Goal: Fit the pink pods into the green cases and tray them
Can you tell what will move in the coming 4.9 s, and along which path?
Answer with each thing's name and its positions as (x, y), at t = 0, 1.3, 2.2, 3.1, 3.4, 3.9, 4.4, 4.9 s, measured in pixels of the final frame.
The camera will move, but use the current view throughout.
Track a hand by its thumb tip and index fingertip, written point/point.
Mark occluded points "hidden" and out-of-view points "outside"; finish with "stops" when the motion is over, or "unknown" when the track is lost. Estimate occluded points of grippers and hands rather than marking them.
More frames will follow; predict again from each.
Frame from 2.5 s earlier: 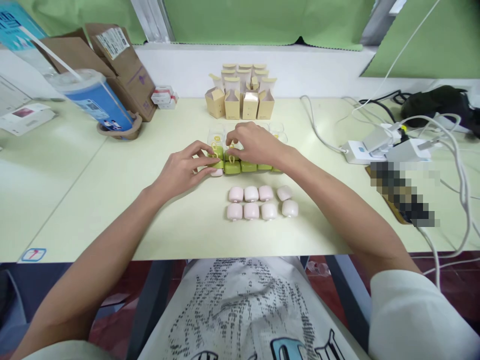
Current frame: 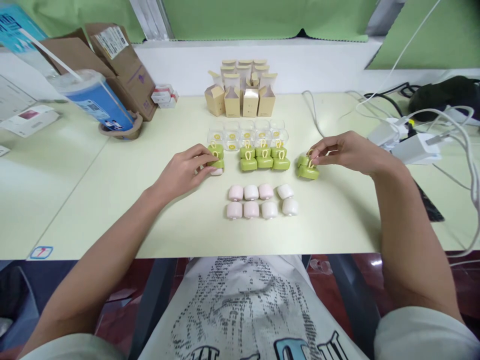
green case with loop: (307, 172) (230, 169) (223, 158) (231, 170) (230, 172) (226, 170) (227, 168) (230, 175)
pink pod: (235, 192) (235, 192) (251, 156) (245, 163) (241, 167) (237, 166) (228, 164) (233, 173)
left hand: (217, 168)/(218, 163) (239, 179)/(239, 157) (217, 160)/(224, 147) (237, 191)/(227, 161) (240, 192)/(226, 164) (233, 201)/(224, 158) (232, 180)/(226, 157) (247, 196)/(240, 165)
right hand: (305, 162)/(311, 161) (241, 167)/(240, 162) (251, 167)/(250, 147) (242, 171)/(243, 158) (239, 173)/(240, 163) (236, 173)/(235, 166) (236, 177)/(237, 161) (245, 180)/(240, 174)

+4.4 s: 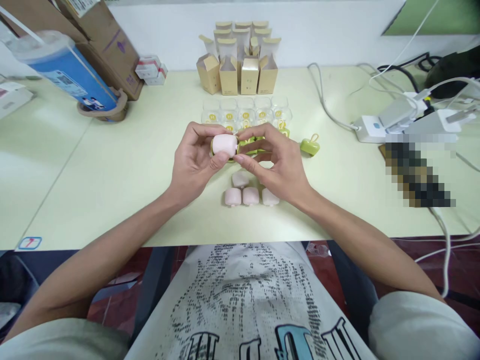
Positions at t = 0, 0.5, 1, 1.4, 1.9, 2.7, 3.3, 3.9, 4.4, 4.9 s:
green case with loop: (223, 149) (227, 157) (232, 158) (226, 151) (268, 127) (235, 114) (226, 130) (227, 131) (225, 133) (225, 135)
pink pod: (224, 145) (230, 154) (233, 158) (228, 150) (258, 123) hidden hidden hidden hidden hidden
left hand: (229, 162)/(222, 136) (246, 180)/(237, 145) (247, 177)/(238, 150) (241, 169)/(233, 142) (240, 173)/(246, 156) (193, 132)/(183, 112) (201, 133)/(204, 126) stops
right hand: (234, 159)/(234, 141) (244, 163)/(238, 156) (247, 164)/(240, 156) (240, 165)/(233, 145) (246, 147)/(260, 120) (244, 128)/(235, 107) (237, 134)/(225, 127) (234, 135)/(225, 127) (231, 137)/(224, 130) (231, 107)/(228, 110)

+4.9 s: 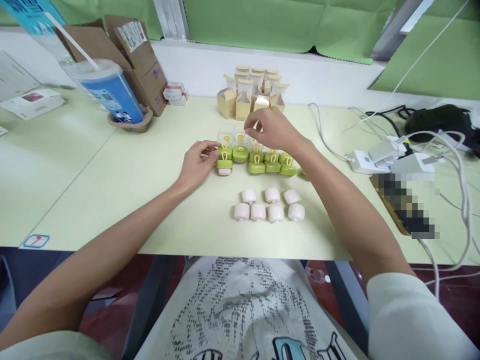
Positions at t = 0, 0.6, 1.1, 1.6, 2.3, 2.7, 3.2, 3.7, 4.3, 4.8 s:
green case with loop: (303, 174) (303, 174) (303, 174) (303, 174) (303, 174) (303, 174) (303, 174) (303, 174) (311, 168) (323, 146)
left hand: (217, 152)/(221, 146) (216, 153)/(221, 146) (216, 152)/(221, 145) (215, 153)/(221, 147) (216, 152)/(221, 148) (215, 152)/(221, 148) (215, 150)/(219, 145) (211, 128)/(207, 121) (242, 176)/(251, 178) (241, 217)/(241, 205)
right hand: (246, 132)/(242, 134) (244, 136)/(234, 127) (238, 125)/(233, 125) (243, 166)/(242, 158) (247, 145)/(243, 149) (245, 145)/(240, 148) (247, 137)/(243, 138) (311, 150)/(315, 151) (306, 177)/(313, 160) (333, 144)/(314, 139)

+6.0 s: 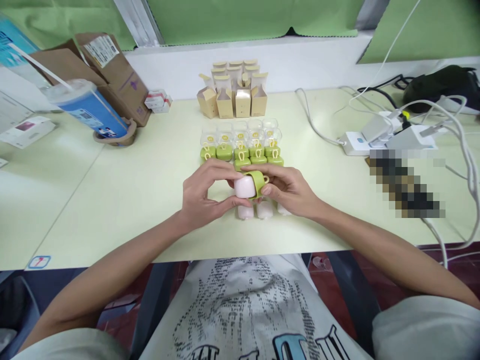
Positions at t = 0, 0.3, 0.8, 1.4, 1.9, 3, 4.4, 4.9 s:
green case with loop: (257, 183) (260, 188) (242, 166) (243, 167) (245, 169) (247, 166) (252, 174) (251, 175)
left hand: (255, 209)/(246, 174) (257, 209)/(263, 179) (246, 185)/(247, 172) (250, 188)/(245, 174) (248, 189)/(246, 177) (247, 187)/(253, 174) (251, 198)/(251, 175) (253, 197)/(250, 179)
right hand: (257, 193)/(240, 173) (259, 177)/(252, 164) (249, 192)/(248, 184) (250, 188)/(249, 187) (249, 190)/(248, 189) (249, 186)/(252, 186) (250, 201)/(253, 190) (251, 198)/(250, 183)

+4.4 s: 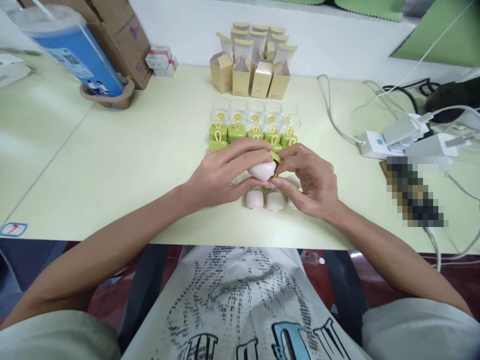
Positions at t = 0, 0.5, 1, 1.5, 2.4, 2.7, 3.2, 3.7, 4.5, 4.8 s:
green case with loop: (274, 160) (274, 160) (284, 159) (292, 145) (300, 103) (236, 133) (235, 146) stops
pink pod: (262, 170) (262, 169) (270, 162) (291, 143) (284, 109) (229, 143) (234, 150) (238, 156) (234, 156) (234, 155)
left hand: (268, 187)/(272, 160) (273, 186)/(275, 164) (278, 190)/(281, 152) (270, 184)/(286, 130) (226, 127)/(218, 115) (223, 150)/(218, 141) (222, 151)/(219, 146) (222, 150)/(218, 146) (222, 150)/(217, 146) (206, 125)/(204, 120)
right hand: (267, 190)/(272, 178) (269, 187)/(272, 170) (272, 183)/(277, 146) (291, 166)/(291, 129) (286, 127)/(287, 84) (239, 145)/(230, 126) (238, 152)/(234, 150) (237, 150)/(236, 152) (237, 145)/(234, 149) (240, 138)/(230, 124)

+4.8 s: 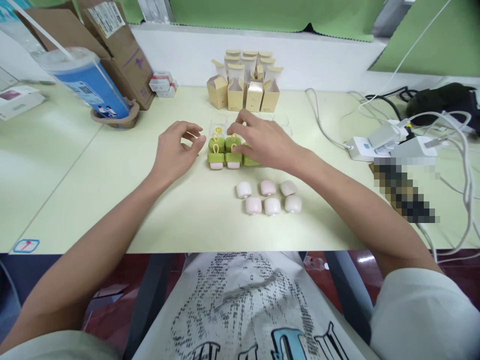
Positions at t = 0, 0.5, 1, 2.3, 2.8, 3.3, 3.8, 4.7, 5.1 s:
green case with loop: (251, 162) (251, 162) (251, 162) (251, 165) (252, 166) (253, 168) (290, 145) (251, 180) (234, 172)
green case with loop: (250, 148) (250, 148) (250, 148) (248, 153) (248, 154) (248, 156) (284, 128) (311, 153) (311, 153)
left hand: (207, 140)/(205, 135) (211, 145)/(208, 142) (205, 142)/(204, 137) (206, 143)/(206, 140) (208, 143)/(206, 140) (208, 143)/(207, 140) (198, 135)/(199, 134) (251, 186)/(247, 146) (229, 159)/(238, 158)
right hand: (237, 150)/(229, 138) (238, 153)/(231, 138) (253, 145)/(251, 143) (251, 157)/(251, 155) (252, 158)/(252, 157) (251, 158)/(252, 159) (288, 133)/(294, 133) (252, 165)/(256, 168) (266, 164)/(266, 166)

